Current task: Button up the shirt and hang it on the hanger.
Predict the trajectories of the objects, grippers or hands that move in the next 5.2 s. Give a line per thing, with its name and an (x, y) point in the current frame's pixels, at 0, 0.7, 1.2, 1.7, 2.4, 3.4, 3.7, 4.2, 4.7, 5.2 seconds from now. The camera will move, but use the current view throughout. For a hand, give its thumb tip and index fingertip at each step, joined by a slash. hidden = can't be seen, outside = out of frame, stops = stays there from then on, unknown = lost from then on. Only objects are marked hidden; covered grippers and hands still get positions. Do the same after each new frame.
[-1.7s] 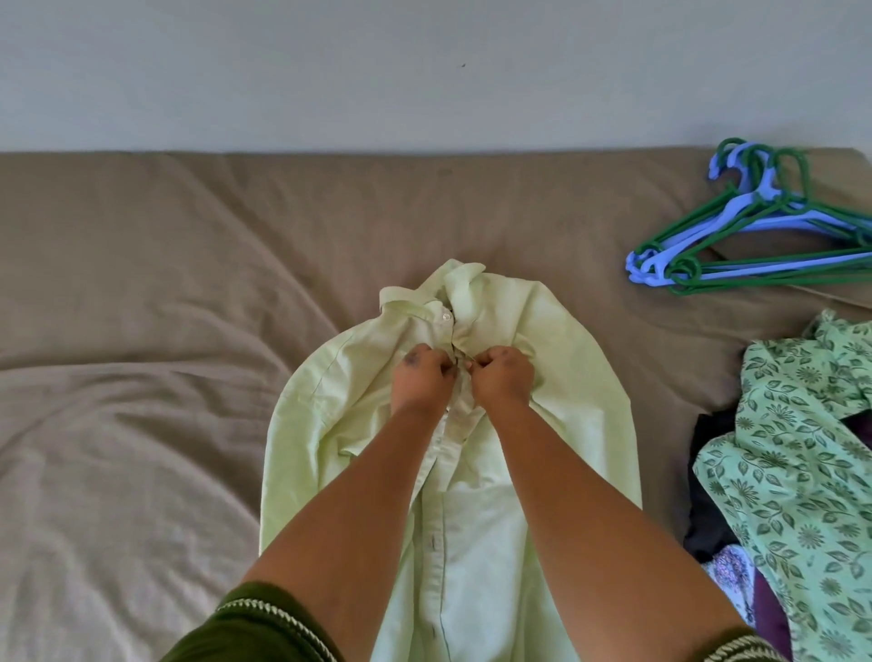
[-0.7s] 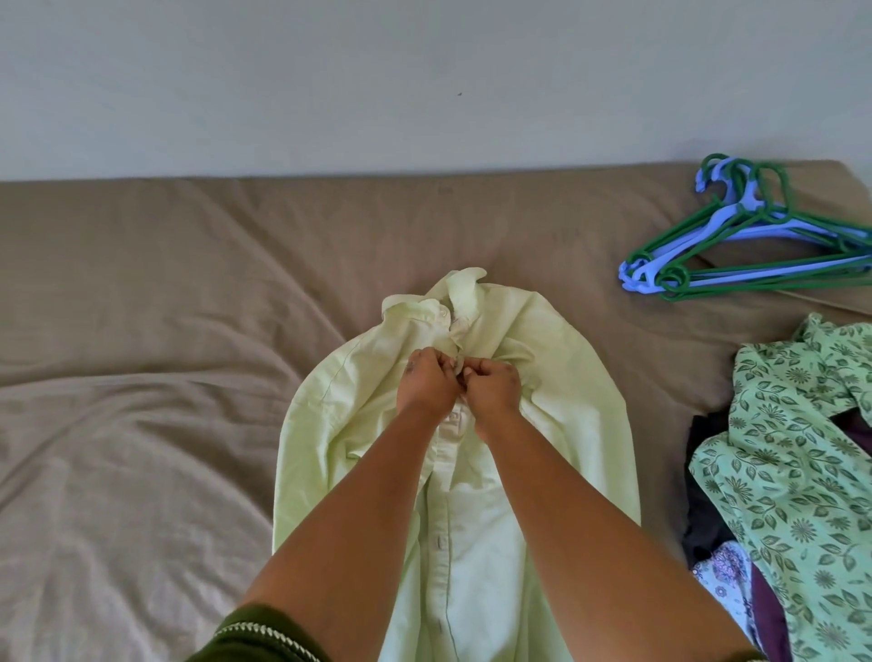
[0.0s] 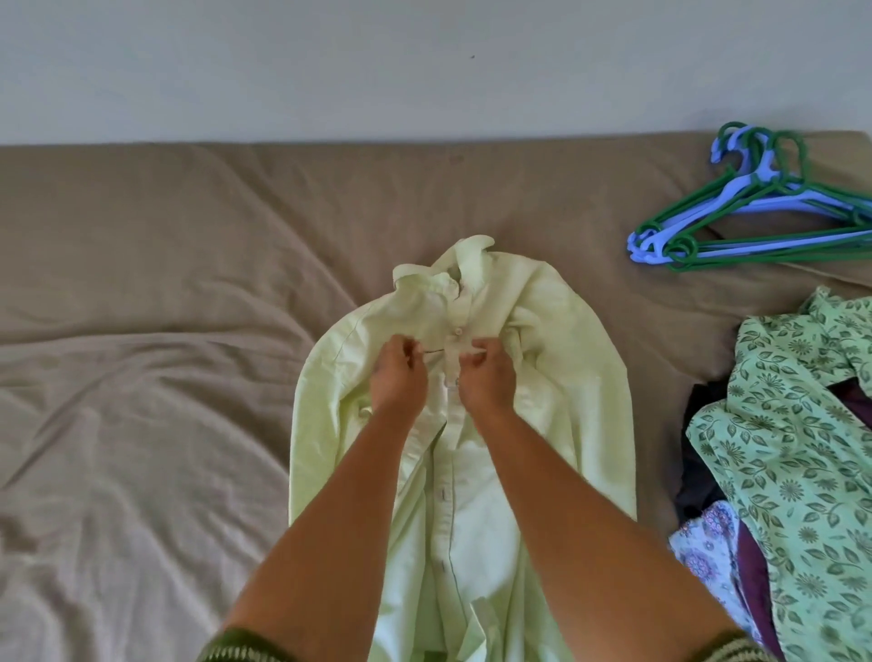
pale green button-up shirt: (459, 457) (457, 478) (466, 498) (446, 484) (452, 473) (466, 495) (463, 496) (464, 485) (459, 486) (461, 469)
left hand: (414, 349)/(413, 352) (364, 590)/(357, 576) outside (377, 595)/(378, 582) (429, 536)/(417, 551) (464, 544)/(463, 552) (467, 511)/(474, 550) (457, 525)/(464, 544) (458, 514)/(466, 532) (452, 493)/(463, 499)
right hand: (466, 354)/(477, 343) (462, 634)/(481, 604) outside/(477, 659) (443, 558)/(469, 530) (451, 526)/(459, 560) (479, 544)/(480, 571) (467, 551)/(478, 548) (460, 550)/(472, 550) (471, 535)/(463, 546) (475, 509)/(480, 521)

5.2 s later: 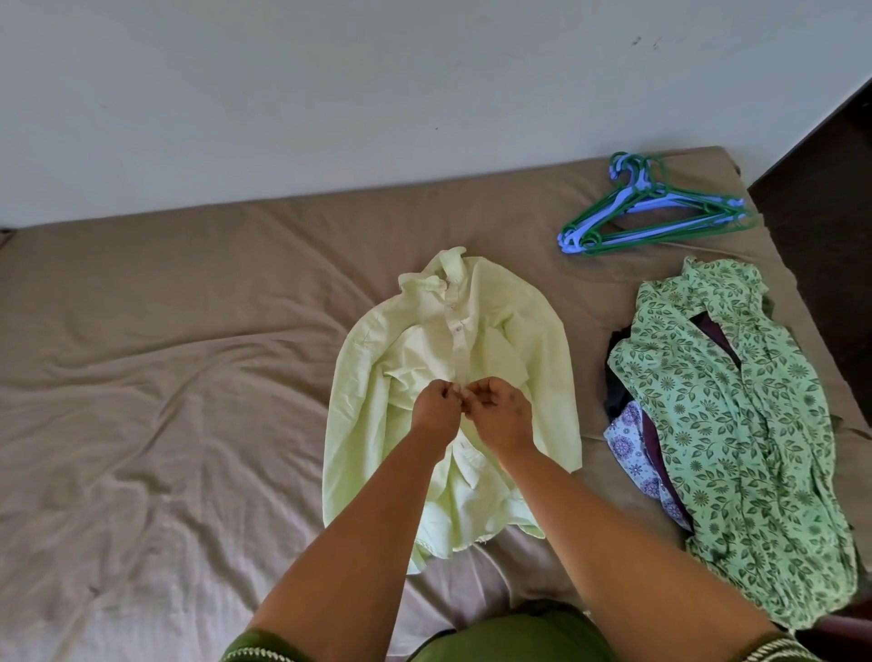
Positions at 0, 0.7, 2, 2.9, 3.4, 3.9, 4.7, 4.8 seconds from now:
pale green button-up shirt: (454, 375) (455, 398) (453, 403) (459, 402) (460, 401) (458, 399) stops
left hand: (450, 388)/(457, 394) (441, 444)/(442, 443) (440, 427)/(436, 425) (460, 422)/(453, 419) (472, 417)/(470, 426) (461, 413)/(464, 423) (458, 414)/(464, 426) (461, 418)/(459, 429)
right hand: (462, 389)/(467, 396) (462, 445)/(466, 448) (473, 431)/(490, 445) (470, 424)/(470, 432) (467, 435)/(480, 437) (456, 424)/(465, 419) (461, 415)/(457, 420) (463, 417)/(459, 424)

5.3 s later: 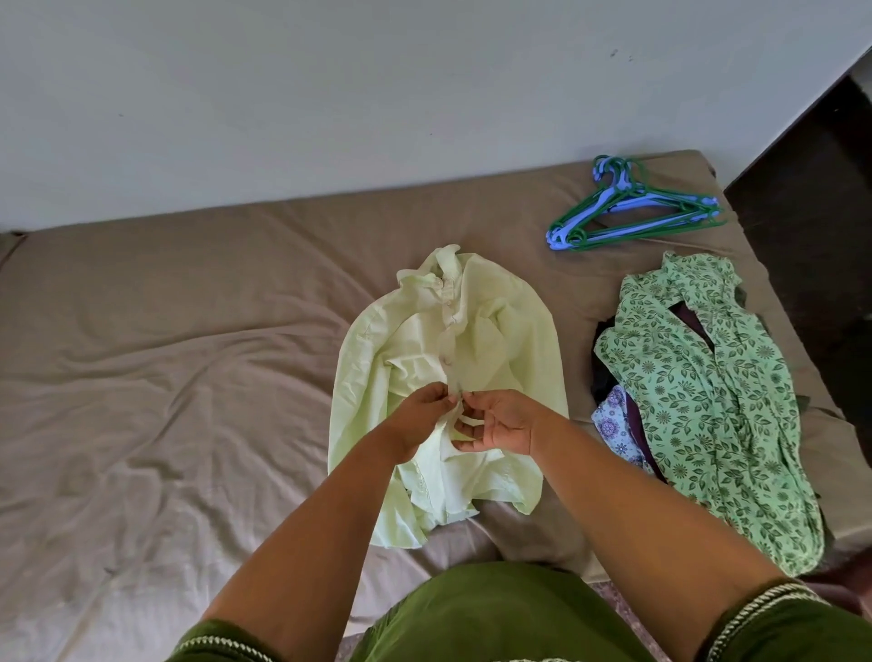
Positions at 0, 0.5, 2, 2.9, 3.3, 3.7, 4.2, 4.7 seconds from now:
pale green button-up shirt: (450, 378) (452, 383) (477, 456) (452, 412) (480, 436) (469, 456) (496, 475) (472, 453)
left hand: (456, 398)/(463, 401) (439, 392)/(437, 395) (499, 590)/(485, 560) (546, 467)/(526, 438) (572, 432)/(562, 435) (541, 410)/(565, 407) (528, 392)/(538, 342) (466, 332)/(490, 329)
right hand: (459, 404)/(448, 404) (437, 440)/(446, 427) (512, 587)/(494, 563) (562, 435)/(564, 435) (588, 382)/(577, 394) (594, 435)/(563, 446) (555, 349)/(539, 354) (540, 297)/(586, 326)

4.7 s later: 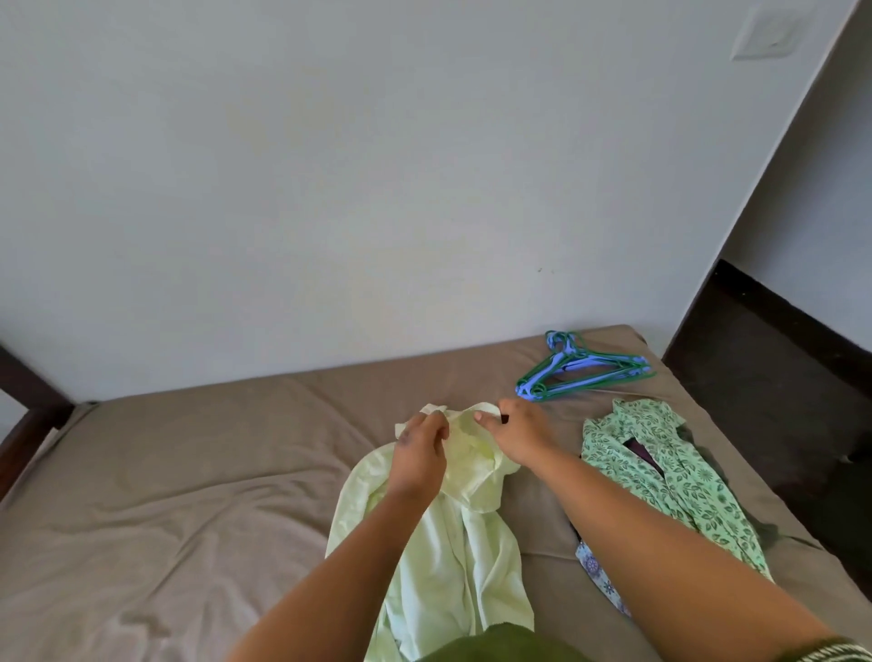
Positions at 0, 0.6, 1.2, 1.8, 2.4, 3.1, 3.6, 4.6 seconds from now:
pale green button-up shirt: (436, 532) (461, 546) (469, 552) (459, 549) (451, 550) (435, 557) (431, 554) (439, 560)
left hand: (429, 437)/(445, 434) (471, 465)/(473, 445) (459, 466)/(462, 466) (448, 459)/(448, 465) (439, 439)/(444, 459) (449, 467)/(451, 466) (440, 451)/(449, 464) (465, 492)/(469, 502)
right hand: (478, 412)/(506, 427) (488, 450)/(487, 453) (467, 460)/(467, 460) (461, 467)/(459, 462) (451, 470)/(463, 463) (450, 470)/(453, 467) (440, 465)/(453, 462) (473, 499)/(473, 500)

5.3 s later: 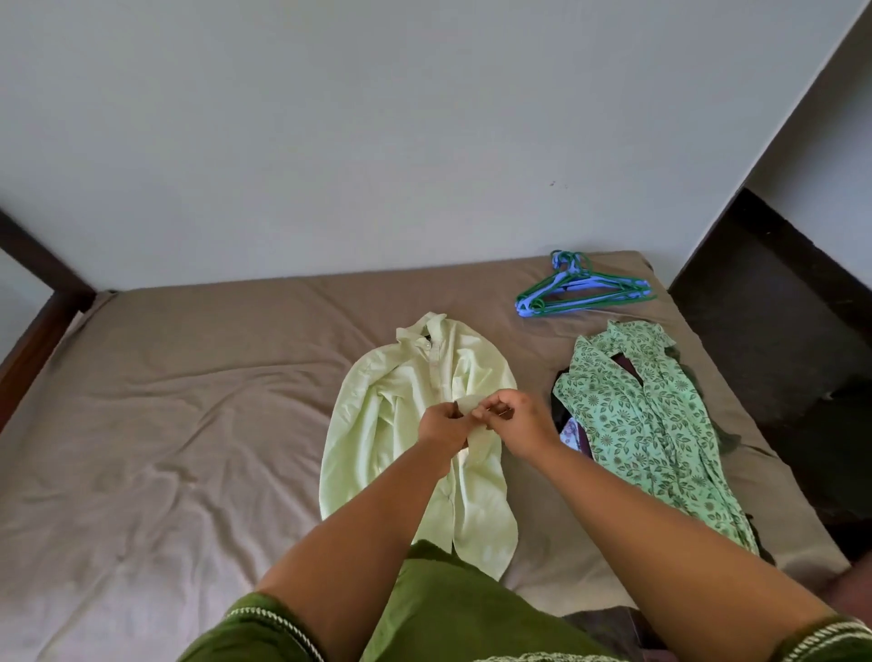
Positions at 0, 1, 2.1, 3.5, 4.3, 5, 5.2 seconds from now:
pale green button-up shirt: (409, 423) (415, 434) (388, 446) (438, 415) (411, 424) (405, 418) (407, 417)
left hand: (482, 414)/(472, 416) (338, 529)/(327, 535) (328, 430)/(311, 404) (352, 325)/(358, 305) (328, 340)/(336, 336) (329, 347)/(327, 327) (338, 363)/(338, 342)
right hand: (474, 413)/(480, 412) (354, 554)/(355, 527) (349, 402)/(337, 401) (393, 314)/(382, 293) (330, 351)/(347, 334) (344, 343)/(330, 338) (353, 327)/(344, 323)

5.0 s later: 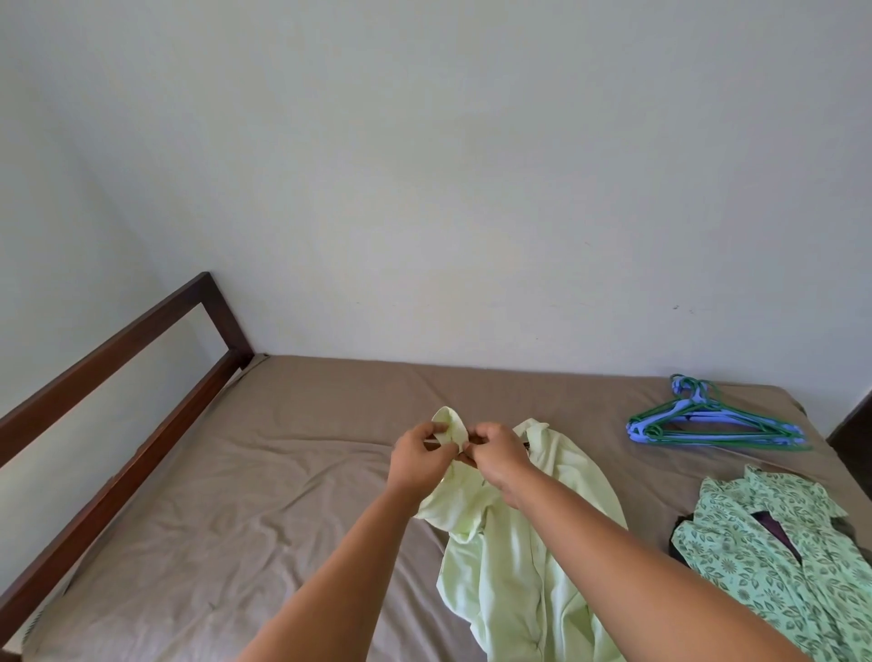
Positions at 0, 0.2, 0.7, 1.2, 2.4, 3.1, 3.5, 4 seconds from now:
pale green button-up shirt: (515, 539) (517, 539) (519, 545) (524, 550) (533, 557) (541, 557) stops
left hand: (451, 449)/(450, 428) (456, 466)/(458, 444) (434, 422)/(435, 434) (450, 440)/(449, 420) (461, 406)/(471, 421) (470, 418)/(479, 429) (522, 457)/(491, 429) (495, 429)/(505, 450)
right hand: (464, 447)/(453, 440) (474, 433)/(467, 428) (469, 467)/(473, 428) (469, 443)/(457, 436) (507, 431)/(512, 432) (536, 429)/(539, 425) (534, 430)/(536, 430) (525, 438)/(521, 438)

